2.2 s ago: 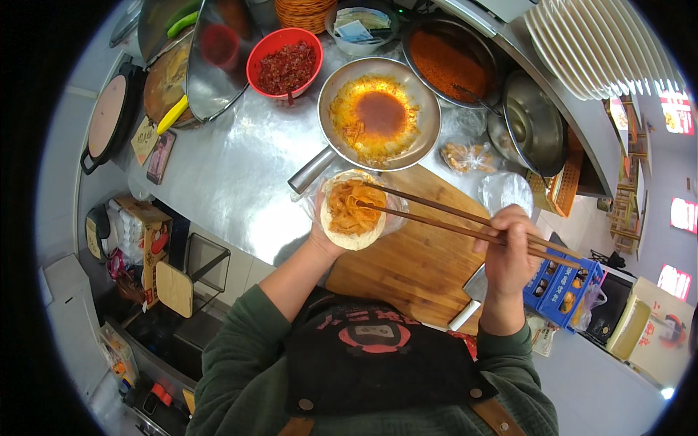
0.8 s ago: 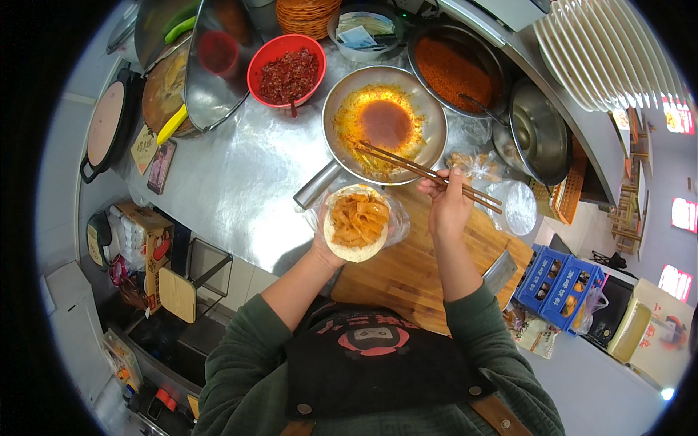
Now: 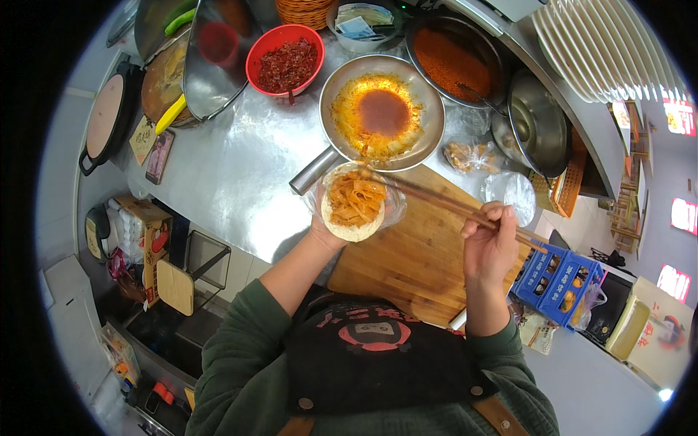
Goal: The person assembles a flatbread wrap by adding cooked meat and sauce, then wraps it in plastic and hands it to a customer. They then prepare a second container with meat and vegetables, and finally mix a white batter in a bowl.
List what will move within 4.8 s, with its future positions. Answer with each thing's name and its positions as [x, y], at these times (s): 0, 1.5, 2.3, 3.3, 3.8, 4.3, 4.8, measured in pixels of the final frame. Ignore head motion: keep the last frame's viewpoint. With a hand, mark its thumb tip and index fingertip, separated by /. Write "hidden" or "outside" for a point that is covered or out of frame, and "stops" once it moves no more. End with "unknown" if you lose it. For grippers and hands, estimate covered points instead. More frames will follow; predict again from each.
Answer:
filled flatbread in clear plastic bag: [354, 202] [357, 206] [363, 214] [364, 213] [360, 213] [347, 229] [295, 247]
long wooden chopsticks: [454, 207] [455, 167] [426, 228] [448, 243] [479, 189] [431, 149] [380, 145]
left hand: [321, 175]/[365, 170] [326, 174]/[371, 176] [333, 178]/[381, 180] [335, 179]/[383, 180] [331, 177]/[377, 178] [314, 192]/[359, 188] [263, 209]/[311, 207]
right hand: [512, 210]/[491, 216] [516, 168]/[499, 170] [436, 218]/[424, 226] [455, 234]/[441, 239] [515, 197]/[495, 197] [431, 161]/[434, 150] [400, 185]/[396, 178]

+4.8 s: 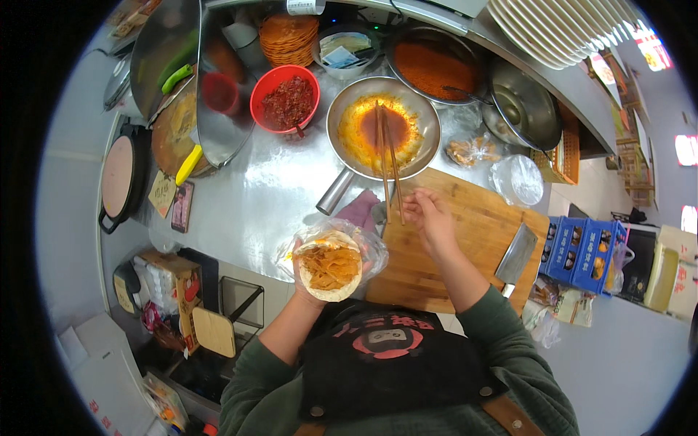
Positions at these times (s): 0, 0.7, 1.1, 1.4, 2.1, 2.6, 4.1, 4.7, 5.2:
filled flatbread in clear plastic bag: [330, 266] [279, 232] [291, 208] [304, 200] [298, 199] [300, 200] [330, 196] [330, 192] [296, 206]
long wooden chopsticks: [388, 159] [387, 152] [399, 158] [400, 168] [389, 160] [384, 165] [392, 156] [393, 155] [416, 175]
steel frying pan: [383, 129] [383, 135] [387, 132] [380, 134] [373, 116] [368, 120] [380, 124] [378, 133] [400, 149]
left hand: [295, 237]/[338, 227] [250, 199]/[296, 194] [255, 186]/[304, 171] [273, 169]/[313, 159] [275, 150]/[325, 137] [288, 151]/[325, 140] [301, 154]/[343, 144] [295, 153]/[340, 142] [256, 194]/[306, 166]
right hand: [414, 191]/[409, 186] [364, 184]/[357, 184] [379, 225]/[376, 240] [379, 267]/[379, 278] [379, 278]/[391, 260] [376, 281]/[387, 264] [404, 285]/[418, 268] [411, 279]/[421, 260] [419, 235]/[396, 225]

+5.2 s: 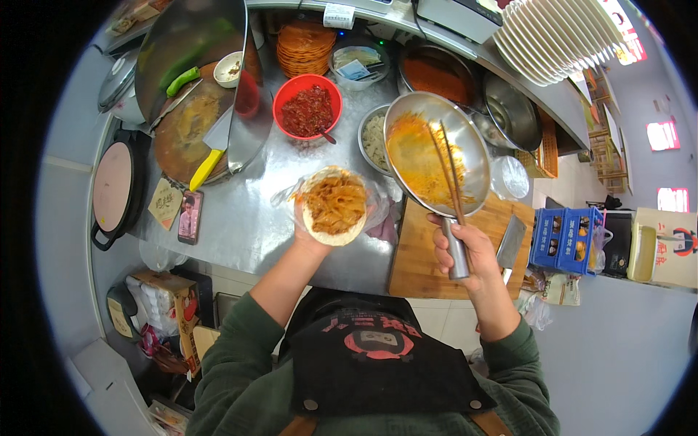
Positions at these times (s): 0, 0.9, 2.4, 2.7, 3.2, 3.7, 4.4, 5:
filled flatbread in clear plastic bag: [335, 206] [327, 244] [406, 314] [374, 279] [381, 274] [396, 265] [428, 268] [426, 263]
long wooden chopsticks: [449, 174] [407, 171] stops
steel frying pan: [436, 154] [402, 136] stops
left hand: [297, 195]/[340, 170] [288, 219]/[334, 203] [347, 280]/[376, 262] [335, 275]/[360, 253] [350, 275]/[370, 252] [371, 270]/[358, 251] [424, 266]/[434, 247] [407, 265]/[412, 248]
right hand: [454, 222]/[429, 217] [437, 212]/[418, 219] [363, 322]/[359, 317] [420, 307]/[419, 289] [392, 310]/[377, 293] [422, 289]/[411, 280] [433, 268]/[434, 265] [429, 283]/[429, 278]

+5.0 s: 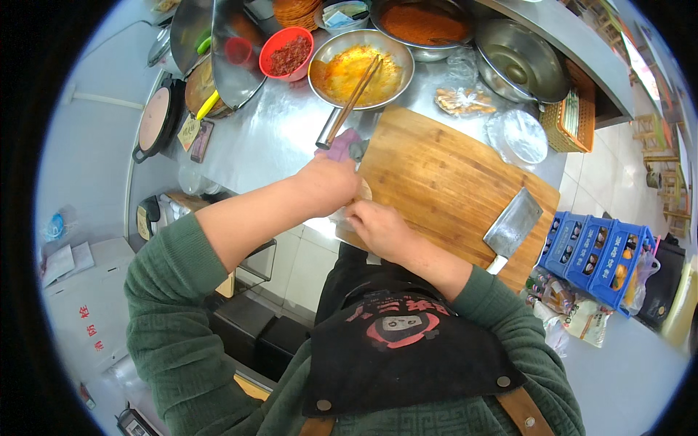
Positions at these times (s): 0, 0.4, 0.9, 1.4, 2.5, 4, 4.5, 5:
filled flatbread in clear plastic bag: [357, 199] [344, 189] [348, 204] [350, 198] [362, 192] [373, 197] stops
left hand: [336, 197]/[349, 181] [311, 192]/[313, 186] [338, 208]/[344, 203] [339, 201]/[340, 201] [362, 206]/[358, 190] [378, 213]/[379, 194] [373, 213]/[371, 194] [356, 211]/[350, 209]
right hand: [349, 220]/[350, 216] [344, 229]/[337, 222] [336, 176]/[333, 174] [338, 184]/[336, 184] [411, 192]/[409, 196] [391, 216]/[395, 210] [424, 194]/[418, 200] [428, 199]/[430, 207]

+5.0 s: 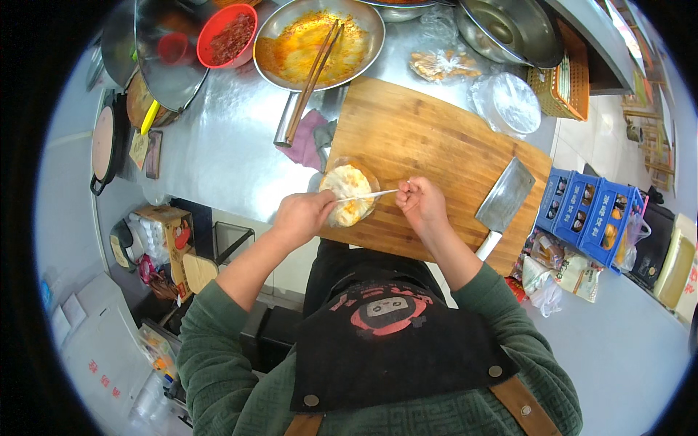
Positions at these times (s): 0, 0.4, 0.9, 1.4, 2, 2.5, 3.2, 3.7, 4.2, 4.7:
filled flatbread in clear plastic bag: [350, 193] [351, 198] [328, 188] [327, 185] [330, 186] [330, 189] [366, 195] [591, 97] hidden hidden
left hand: [333, 205]/[326, 203] [340, 215]/[347, 216] [319, 212]/[322, 216] [321, 207]/[322, 209] [324, 204]/[325, 207] [304, 210]/[299, 197] [349, 229]/[365, 175] [475, 150]/[473, 90] [297, 228]/[297, 223] [297, 239]/[295, 234]
right hand: [412, 179]/[416, 189] [349, 252]/[350, 248] [329, 213]/[329, 207] [325, 213]/[325, 205] [330, 211]/[328, 205] [336, 209]/[340, 207] [390, 225]/[418, 180] [603, 115]/[602, 83] unknown

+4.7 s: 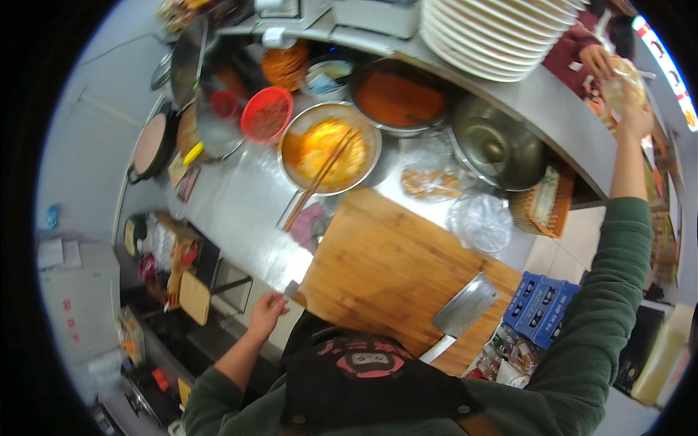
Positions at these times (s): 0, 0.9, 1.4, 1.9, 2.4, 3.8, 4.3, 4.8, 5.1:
purple and grey cloth: [310, 226] [387, 269] [360, 211] [284, 217] [294, 213] stops
white plastic bag with red print: hidden hidden hidden hidden hidden [455, 311] [468, 317] [525, 354] [465, 357]
left hand: [281, 299]/[282, 295] [350, 291]/[354, 272] [320, 295]/[320, 268] [286, 234]/[284, 220] [408, 359]/[414, 342] [416, 359]/[411, 348] [419, 358]/[417, 348] [489, 371]/[497, 362] [436, 372]/[434, 372]
right hand: [624, 79]/[630, 86] [392, 281]/[401, 256] [359, 240]/[350, 220] [337, 295]/[341, 293] [480, 348]/[475, 348] [458, 309]/[463, 313] [483, 318]/[482, 323] [540, 358]/[534, 361] [471, 369]/[467, 368]

